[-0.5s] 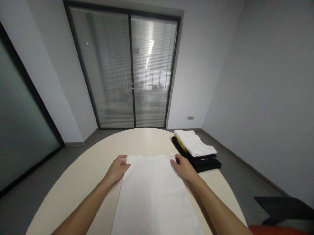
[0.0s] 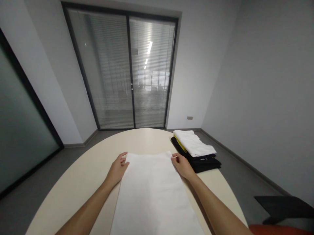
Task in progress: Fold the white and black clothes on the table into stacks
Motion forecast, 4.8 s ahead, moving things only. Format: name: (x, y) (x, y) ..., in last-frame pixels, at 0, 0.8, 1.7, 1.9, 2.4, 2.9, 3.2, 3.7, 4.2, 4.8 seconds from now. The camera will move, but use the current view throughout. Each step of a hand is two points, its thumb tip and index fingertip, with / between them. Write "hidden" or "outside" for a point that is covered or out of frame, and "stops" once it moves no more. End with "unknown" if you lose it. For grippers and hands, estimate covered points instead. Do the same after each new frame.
white long-sleeved shirt: (152, 193) (153, 194) (151, 186) (149, 180) (151, 200) (151, 198) (151, 197) (151, 192) (151, 191) (151, 180)
left hand: (131, 161)/(128, 153) (128, 164)/(127, 154) (129, 155)/(128, 155) (124, 154)/(125, 152) (116, 213)/(123, 200) (125, 170)/(119, 178) (127, 169)/(122, 174) (122, 177)/(127, 170) (125, 168)/(126, 169) (127, 162)/(128, 162)
right hand: (172, 158)/(172, 158) (171, 162)/(173, 158) (173, 154)/(172, 154) (175, 154)/(172, 153) (188, 196)/(183, 189) (175, 165)/(179, 170) (172, 165)/(172, 168) (176, 175)/(172, 168) (173, 166)/(172, 166) (171, 160)/(168, 158)

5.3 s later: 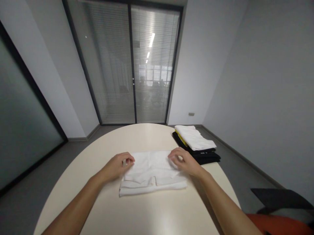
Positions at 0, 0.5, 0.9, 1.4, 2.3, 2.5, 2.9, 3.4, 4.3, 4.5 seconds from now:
left hand: (133, 164)/(134, 163) (133, 176)/(135, 176) (130, 187)/(135, 177) (131, 186)/(135, 178) (132, 176)/(137, 175) (134, 181)/(136, 178) (140, 178)/(131, 183) (144, 183)/(147, 161) (149, 172)/(149, 157) (148, 171)/(148, 156)
right hand: (173, 160)/(169, 159) (171, 168)/(170, 171) (170, 186)/(166, 175) (173, 177)/(166, 174) (173, 173)/(168, 171) (174, 181)/(170, 175) (170, 178)/(170, 177) (161, 173)/(161, 158) (152, 185)/(149, 162) (149, 200)/(145, 167)

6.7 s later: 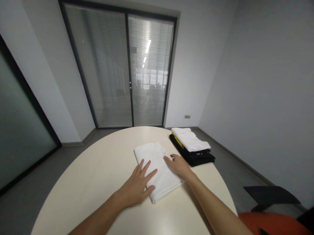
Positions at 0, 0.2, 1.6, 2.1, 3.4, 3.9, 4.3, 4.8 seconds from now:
white long-sleeved shirt: (157, 168) (158, 169) (186, 131) (191, 129) (192, 139) stops
left hand: (153, 188)/(157, 171) (149, 181)/(153, 168) (134, 163)/(131, 157) (135, 163)/(132, 157) (134, 164)/(131, 157) (136, 165)/(134, 155) (140, 162)/(139, 153) (141, 163)/(140, 154)
right hand: (165, 157)/(169, 158) (163, 154)/(168, 156) (184, 114)/(187, 111) (189, 113)/(192, 110) (173, 133)/(176, 129) (153, 158)/(156, 150) (153, 161)/(156, 150) unknown

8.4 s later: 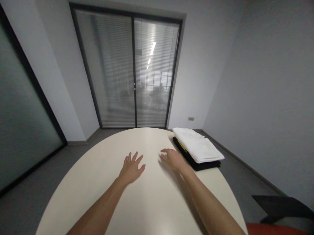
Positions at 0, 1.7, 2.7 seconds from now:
white long-sleeved shirt: (198, 145) (151, 167) (139, 169)
left hand: (144, 165)/(142, 156) (139, 142)/(147, 139) (132, 127)/(129, 125)
right hand: (161, 156)/(161, 151) (143, 141)/(137, 135) (150, 144)/(155, 146)

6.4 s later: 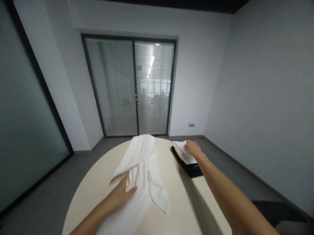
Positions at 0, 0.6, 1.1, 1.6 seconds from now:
white garment: (184, 151) (192, 160) (191, 174) (187, 206)
right hand: (181, 139)/(182, 142) (193, 179)/(188, 175) unknown

